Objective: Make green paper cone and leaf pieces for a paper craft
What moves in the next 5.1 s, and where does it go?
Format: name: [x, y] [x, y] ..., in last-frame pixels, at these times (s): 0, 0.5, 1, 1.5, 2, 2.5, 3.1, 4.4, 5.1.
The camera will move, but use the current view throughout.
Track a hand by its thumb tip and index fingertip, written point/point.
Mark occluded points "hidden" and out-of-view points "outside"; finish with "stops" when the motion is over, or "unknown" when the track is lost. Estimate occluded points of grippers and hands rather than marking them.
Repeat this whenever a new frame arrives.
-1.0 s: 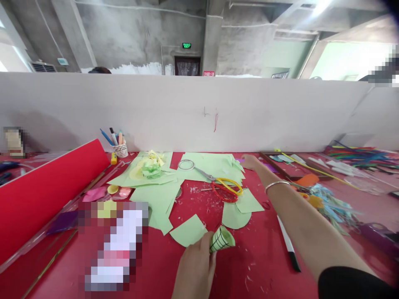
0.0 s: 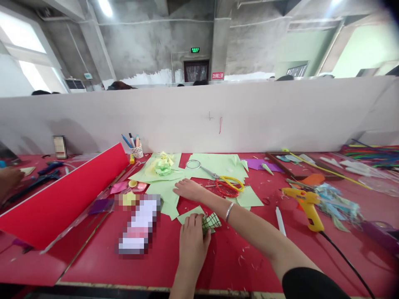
green paper cone with black grid: [211, 222] [212, 222] [200, 218] stops
light green paper sheet: [167, 178] [187, 166] [227, 160] [250, 216] [255, 244] [255, 250] [242, 240] [278, 268] [276, 298]
left hand: [204, 228]/[205, 217] [206, 228]/[204, 216] [131, 216]/[141, 211] [175, 229]/[177, 213] [208, 221]/[213, 209] [233, 264]/[233, 254] [230, 256]/[228, 237] [236, 249]/[224, 227] [239, 251]/[236, 251]
right hand: [179, 192]/[176, 194] [200, 161]/[199, 161] [243, 157]/[241, 161] [278, 236]/[261, 230] [288, 267]/[266, 259] [259, 239]/[257, 248] [236, 222]/[238, 224] [264, 251]/[254, 232] [262, 240]/[247, 228]

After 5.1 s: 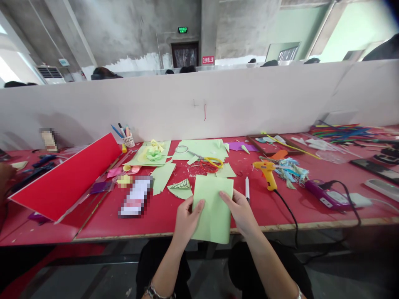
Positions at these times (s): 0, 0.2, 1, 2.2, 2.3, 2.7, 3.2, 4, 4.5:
light green paper sheet: [213, 208] [214, 210] [213, 221] [211, 220] [211, 220] [209, 213] [206, 210] [205, 208] [203, 206]
left hand: [205, 200]/[206, 203] [203, 199]/[204, 210] [206, 202]/[212, 204] [204, 200]/[209, 203] [203, 199]/[208, 202] [203, 200]/[207, 203] [200, 201]/[204, 205] [200, 205]/[204, 217] [196, 205]/[201, 213]
right hand: [220, 191]/[215, 188] [222, 192]/[217, 190] [225, 190]/[220, 199] [223, 187]/[224, 202] [223, 190]/[223, 205] [219, 191]/[226, 204] [218, 196]/[219, 210] [218, 194]/[220, 208] [216, 200]/[218, 216]

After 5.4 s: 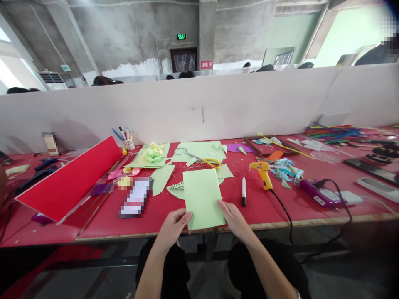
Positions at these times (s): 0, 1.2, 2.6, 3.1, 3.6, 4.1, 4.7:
light green paper sheet: [203, 199] [208, 221] [215, 245] [217, 248] [206, 246] [214, 253] [229, 233]
left hand: [193, 211]/[192, 223] [195, 220]/[182, 230] [205, 213]/[204, 221] [201, 218]/[201, 228] [189, 218]/[190, 227] [191, 223]/[190, 232] [141, 186]/[149, 174]
right hand: [217, 201]/[220, 215] [229, 200]/[229, 203] [210, 214]/[210, 222] [218, 216]/[215, 221] [215, 215]/[213, 215] [206, 224]/[216, 233] [233, 208]/[239, 220]

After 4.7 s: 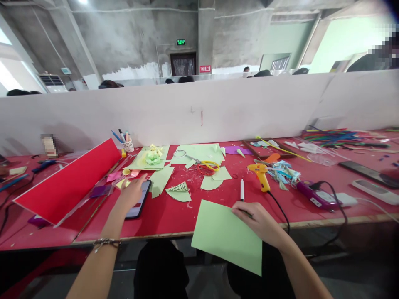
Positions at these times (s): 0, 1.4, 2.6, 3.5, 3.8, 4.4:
light green paper sheet: [228, 235] [196, 248] [217, 223] [216, 241] [214, 236] [216, 213]
right hand: [232, 209]/[237, 222] [202, 231]/[199, 231] [223, 203]/[232, 215] [227, 200]/[235, 214] [226, 202]/[235, 215] [226, 198]/[233, 210]

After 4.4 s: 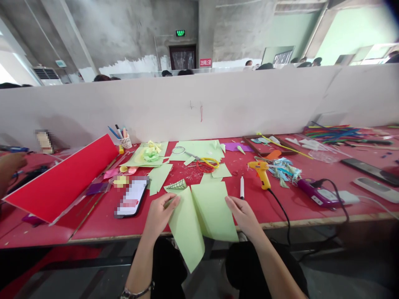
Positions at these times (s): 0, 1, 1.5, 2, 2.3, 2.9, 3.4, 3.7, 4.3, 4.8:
light green paper sheet: [215, 211] [238, 193] [220, 182] [218, 200] [212, 204] [208, 207] [204, 209] stops
light green paper half-sheet: [186, 228] [167, 207] [191, 139] [202, 153] stops
left hand: [181, 198]/[180, 203] [152, 189]/[152, 193] [177, 141]/[175, 137] unknown
right hand: [226, 196]/[232, 208] [251, 184]/[253, 195] [235, 198]/[228, 195] [233, 186]/[237, 179] [227, 193]/[220, 191] [220, 210]/[218, 215] [207, 199]/[212, 204] [205, 198]/[209, 201] stops

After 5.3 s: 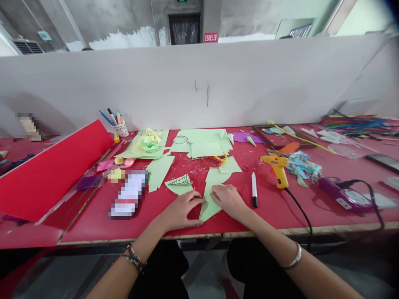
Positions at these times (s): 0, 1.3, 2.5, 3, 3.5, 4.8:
light green paper sheet: [210, 206] [211, 205] [210, 206] [209, 206] [217, 200] [214, 199]
left hand: [204, 224]/[207, 202] [197, 228]/[207, 221] [206, 223]/[210, 208] [203, 225]/[213, 202] [204, 226]/[214, 203] [152, 184]/[159, 175]
right hand: [212, 193]/[215, 196] [212, 192]/[214, 195] [212, 192]/[214, 195] [214, 198]/[212, 193] [222, 221]/[213, 215] [221, 213]/[216, 200]

